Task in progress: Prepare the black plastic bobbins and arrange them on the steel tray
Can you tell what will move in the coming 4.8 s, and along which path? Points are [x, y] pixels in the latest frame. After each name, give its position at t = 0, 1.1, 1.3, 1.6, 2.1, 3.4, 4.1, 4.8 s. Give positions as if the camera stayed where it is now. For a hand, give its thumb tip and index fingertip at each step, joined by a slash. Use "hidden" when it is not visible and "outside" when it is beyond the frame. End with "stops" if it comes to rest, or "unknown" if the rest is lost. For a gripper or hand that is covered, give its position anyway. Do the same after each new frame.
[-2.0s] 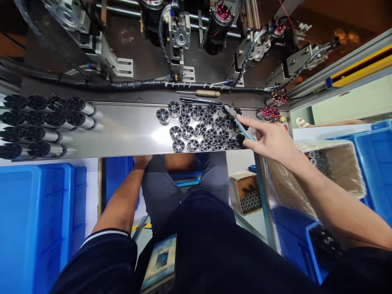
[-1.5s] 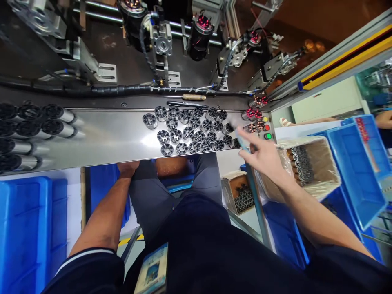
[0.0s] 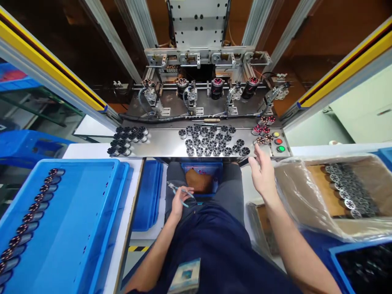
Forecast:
light blue handled cutters: [181, 194] [169, 192] [169, 192] [173, 191] [173, 191] [176, 190] stops
bunch of black plastic bobbins: [211, 141] [164, 143] [162, 142] [140, 146] stops
black bobbin in metal sleeve: hidden hidden hidden [170, 146] [131, 138] hidden hidden hidden
left hand: [184, 185]/[190, 187] [177, 186]/[180, 186] [178, 186]/[180, 187] [180, 186]/[182, 187] stops
right hand: [245, 159]/[249, 145] [176, 136]/[181, 126] [176, 138]/[181, 127] [157, 144]/[160, 141] [133, 145]/[127, 140] [150, 138]/[146, 134] [152, 154]/[146, 153] [163, 142]/[150, 139]

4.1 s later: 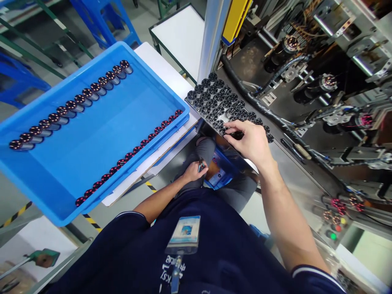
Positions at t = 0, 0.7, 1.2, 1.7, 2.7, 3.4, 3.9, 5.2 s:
right hand: [228, 134]/[224, 127] [253, 135]/[241, 119] [265, 140]/[265, 136] [243, 117]/[240, 117] [255, 126]/[257, 121] [253, 127]/[248, 122] [243, 132]/[240, 129] [254, 143]/[254, 138]

